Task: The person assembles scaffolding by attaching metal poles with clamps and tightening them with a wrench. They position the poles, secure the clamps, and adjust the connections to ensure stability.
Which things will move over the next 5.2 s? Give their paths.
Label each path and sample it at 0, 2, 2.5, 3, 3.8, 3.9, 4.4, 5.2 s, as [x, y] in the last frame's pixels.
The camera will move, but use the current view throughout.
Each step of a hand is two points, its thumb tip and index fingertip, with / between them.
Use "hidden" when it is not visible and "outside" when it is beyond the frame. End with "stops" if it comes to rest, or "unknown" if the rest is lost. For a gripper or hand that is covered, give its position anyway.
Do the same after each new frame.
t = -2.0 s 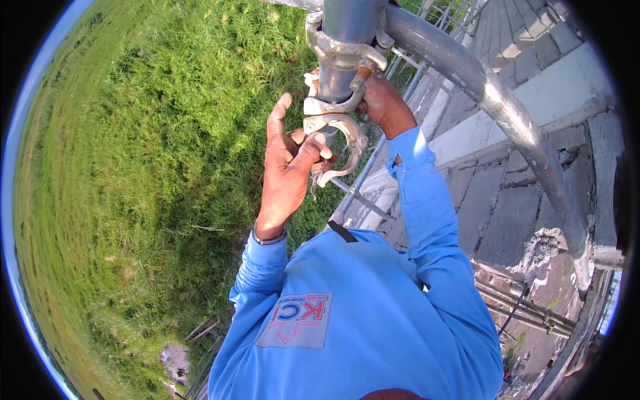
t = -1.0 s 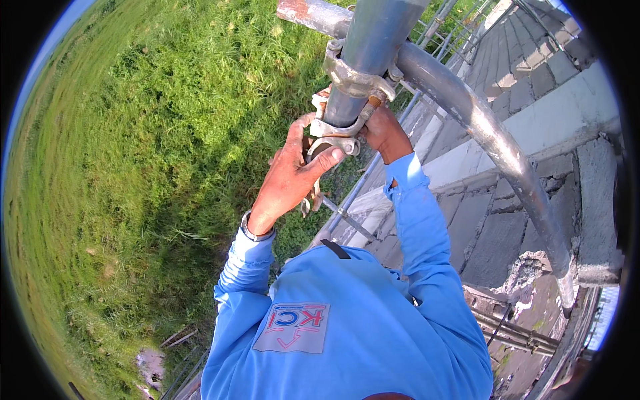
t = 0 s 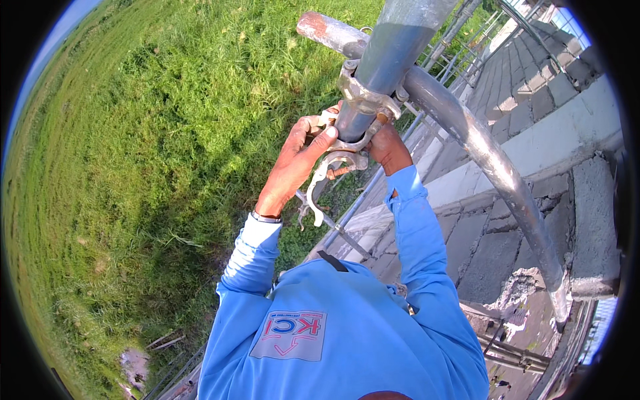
silver swivel scaffold clamp: [338, 156] [341, 154] [337, 156] [334, 156] [334, 158] [336, 157] [330, 155] [320, 155]
left hand: [328, 129]/[331, 123] [329, 151]/[314, 116] [341, 153]/[307, 119] [348, 152]/[303, 121] [356, 160]/[311, 117] [351, 155]/[303, 118] [339, 146]/[302, 118] [318, 153]/[297, 131]
right hand: [357, 104]/[344, 101] [344, 116]/[332, 107] [340, 111]/[326, 104] [342, 115]/[327, 99] [336, 118]/[325, 100] [341, 112]/[324, 99] [335, 115]/[321, 105] [321, 112]/[311, 108]

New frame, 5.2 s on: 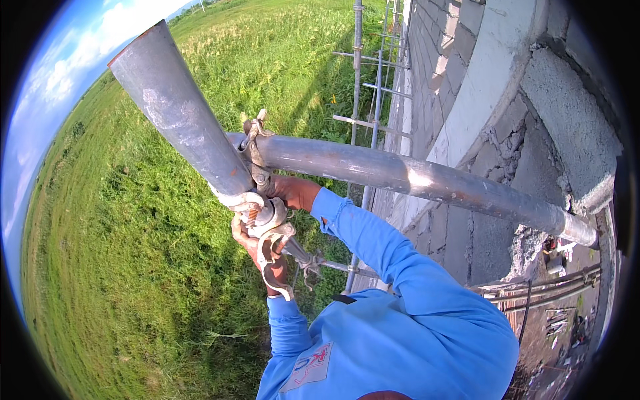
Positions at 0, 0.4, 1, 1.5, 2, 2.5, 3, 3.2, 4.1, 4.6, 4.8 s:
silver swivel scaffold clamp: [271, 232] [271, 231] [270, 231] [275, 230] [277, 231] [287, 227] [291, 221] [287, 220] [282, 224] stops
metal ring wrench: hidden hidden hidden hidden hidden [257, 157] [265, 149] [258, 152] [246, 158] [244, 161] [241, 164]
left hand: [268, 232]/[244, 221] [262, 230]/[240, 220] [272, 221]/[235, 212] [283, 222]/[238, 211] [264, 231]/[243, 212] [266, 228]/[255, 211] [264, 229]/[252, 212] [265, 228]/[256, 214] [268, 224]/[250, 210] [263, 227]/[248, 211] [262, 228]/[246, 210]
right hand: [251, 198]/[245, 197] [252, 194]/[244, 195] [251, 199]/[238, 192] [251, 192]/[243, 191] [262, 191]/[252, 191] [273, 174]/[261, 182] [301, 191]/[296, 178] [277, 185]/[274, 184] [261, 186]/[262, 193] [254, 192]/[258, 195] [253, 192]/[258, 194]

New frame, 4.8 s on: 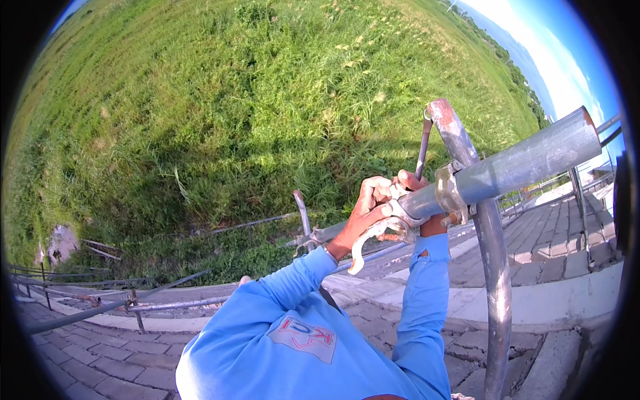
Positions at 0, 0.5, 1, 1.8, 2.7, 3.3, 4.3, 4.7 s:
silver swivel scaffold clamp: [391, 219] [391, 218] [388, 218] [387, 220] [386, 218] [381, 216] [372, 217] [382, 219]
metal ring wrench: [422, 155] [421, 154] [419, 154] [421, 157] [415, 151] [410, 141] [400, 122] [405, 148]
right hand: [403, 178]/[401, 182] [403, 179]/[396, 184] [404, 179]/[398, 181] [404, 175]/[404, 187] [407, 175]/[394, 172] [412, 182]/[404, 175] [391, 195]/[390, 183] [406, 175]/[395, 166]

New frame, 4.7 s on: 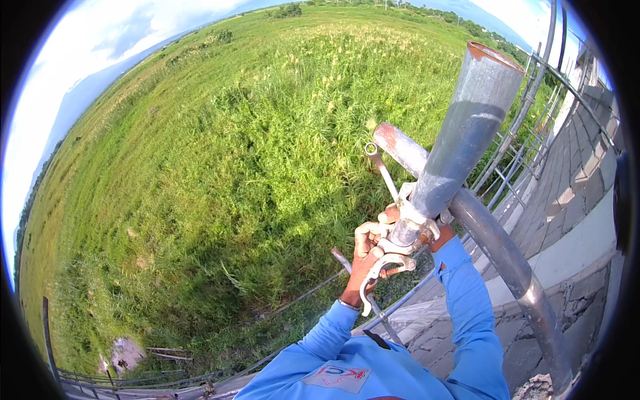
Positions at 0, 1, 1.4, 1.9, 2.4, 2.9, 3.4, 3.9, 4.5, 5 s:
metal ring wrench: [387, 180] [392, 179] [387, 182] [392, 180] [402, 184] [400, 213] [400, 216] [401, 216] [398, 218] [397, 213]
left hand: [383, 246]/[379, 224] [383, 246]/[377, 225] [385, 246]/[381, 229] [384, 245]/[379, 227] [385, 246]/[380, 225] [384, 246]/[376, 211] [385, 246]/[380, 215] [385, 246]/[380, 215] [384, 245]/[379, 211] [384, 245]/[375, 209]
right hand: [399, 203]/[386, 201] [410, 198]/[398, 204] [385, 215]/[397, 219] [395, 213]/[399, 211] [417, 224]/[416, 211] [425, 247]/[425, 229] [417, 245]/[413, 229] [450, 219]/[455, 191] [449, 220]/[455, 190] [439, 233]/[438, 221]

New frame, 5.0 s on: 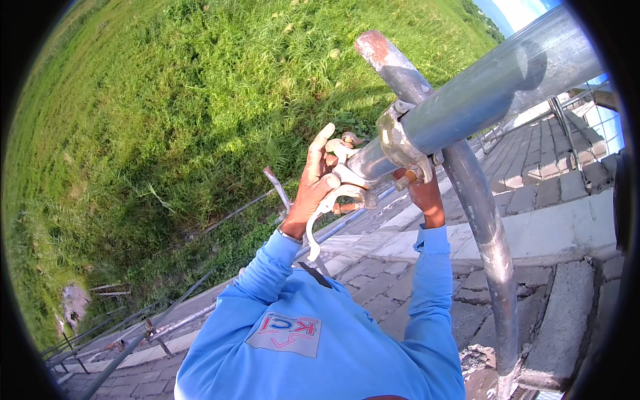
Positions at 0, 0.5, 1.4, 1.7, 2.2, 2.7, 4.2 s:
right hand: [396, 172]/[396, 159] [361, 181]/[367, 166] [414, 162]/[421, 140] [413, 159]/[421, 140] [382, 173]/[384, 162] [411, 166]/[420, 139] [367, 178]/[375, 163]

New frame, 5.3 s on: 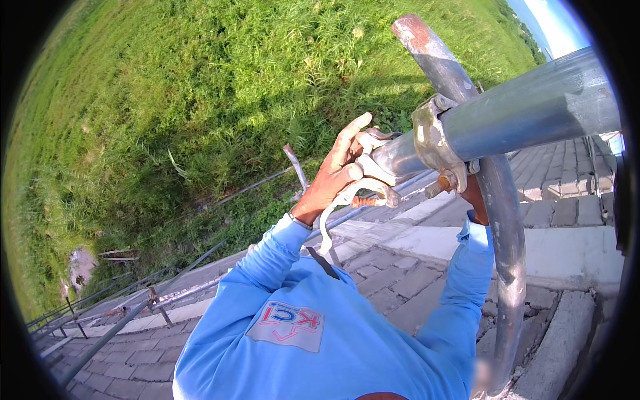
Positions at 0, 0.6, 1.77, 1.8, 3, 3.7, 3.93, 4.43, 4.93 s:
silver swivel scaffold clamp: [367, 179] [377, 185] [377, 184] [377, 185] [381, 187] [370, 181] stops
metal ring wrench: [384, 135] hidden [422, 265] [426, 263] [434, 215] [431, 197] [405, 167] hidden hidden
left hand: [365, 169]/[369, 120] [362, 168]/[377, 132] [357, 165]/[360, 160] [357, 166]/[361, 160] [348, 174]/[356, 159] [341, 168]/[352, 161] [340, 168]/[346, 159] [345, 189]/[332, 144] [325, 213]/[314, 149]
right hand: [437, 158]/[454, 131] [453, 157]/[460, 144] [387, 226]/[403, 209] [391, 226]/[406, 208] [415, 203]/[398, 184] [422, 194]/[393, 182] [390, 161]/[375, 159] [341, 165]/[341, 151] [344, 152]/[336, 153]

